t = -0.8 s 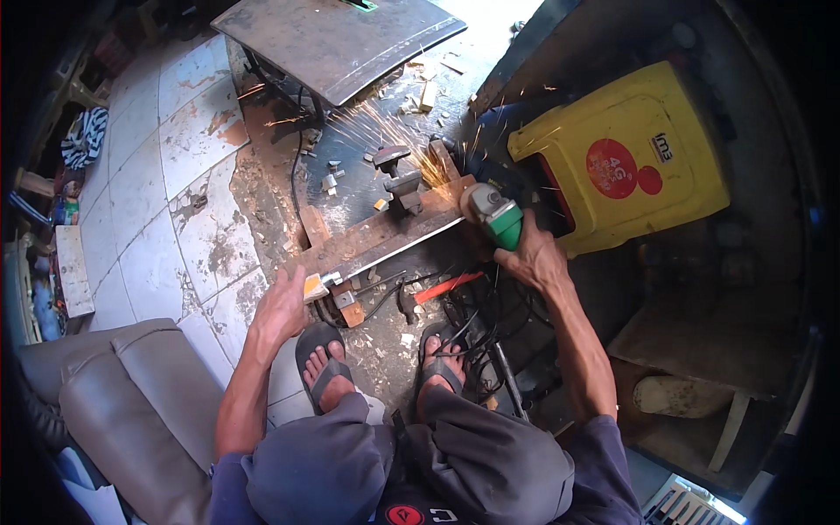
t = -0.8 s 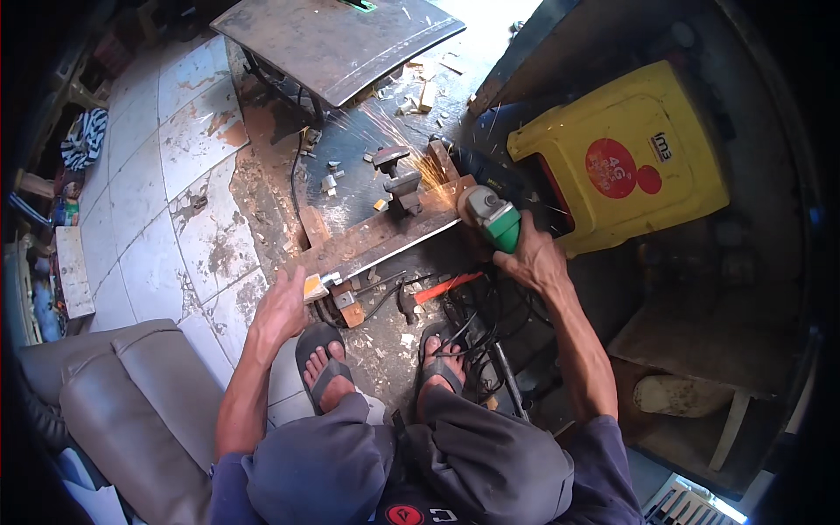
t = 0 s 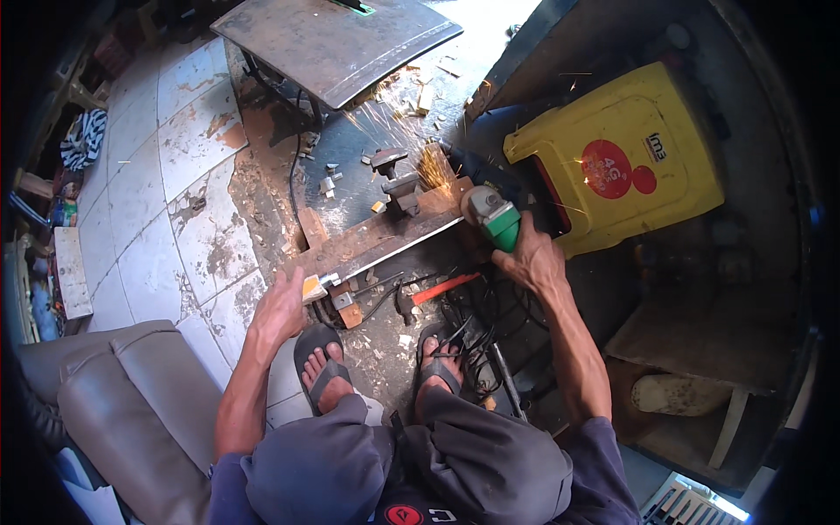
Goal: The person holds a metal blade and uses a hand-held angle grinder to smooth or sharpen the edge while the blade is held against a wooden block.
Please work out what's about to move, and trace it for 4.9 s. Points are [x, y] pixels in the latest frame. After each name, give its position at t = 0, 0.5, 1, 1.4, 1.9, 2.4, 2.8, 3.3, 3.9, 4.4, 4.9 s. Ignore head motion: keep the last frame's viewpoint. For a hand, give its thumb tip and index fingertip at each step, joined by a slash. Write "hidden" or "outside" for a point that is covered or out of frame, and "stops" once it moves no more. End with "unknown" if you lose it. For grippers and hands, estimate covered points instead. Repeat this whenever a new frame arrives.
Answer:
green angle grinder: [495, 219] [488, 227] [459, 249] [413, 271] [415, 273] [468, 247] [492, 222] [430, 260] [408, 269] [461, 242] [500, 214]
right hand: [497, 254]/[524, 220] [490, 264]/[516, 230] [462, 286]/[489, 253] [421, 311]/[446, 273] [421, 311]/[446, 274] [470, 286]/[498, 255] [495, 260]/[523, 227] [440, 298]/[463, 263] [418, 306]/[442, 271] [467, 280]/[492, 248] [500, 253]/[528, 219]

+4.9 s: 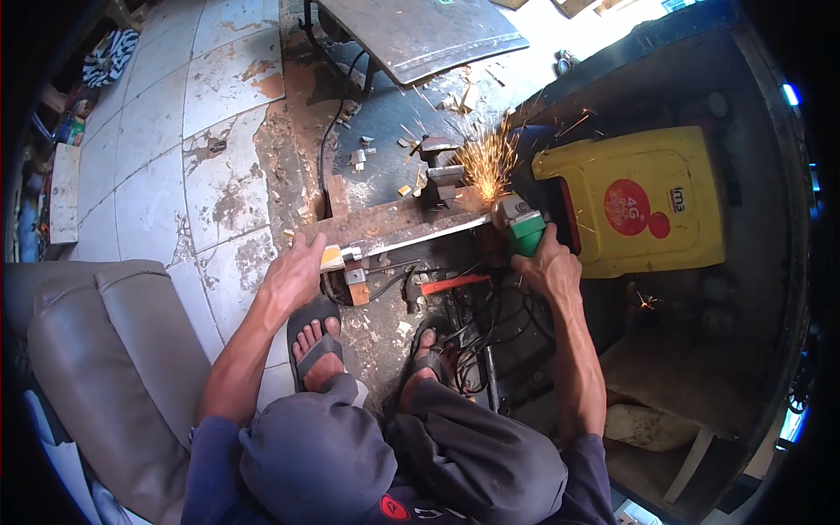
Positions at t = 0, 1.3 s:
green angle grinder: [521, 224] [492, 236]
right hand: [514, 260]/[545, 235] [489, 274]/[520, 248]

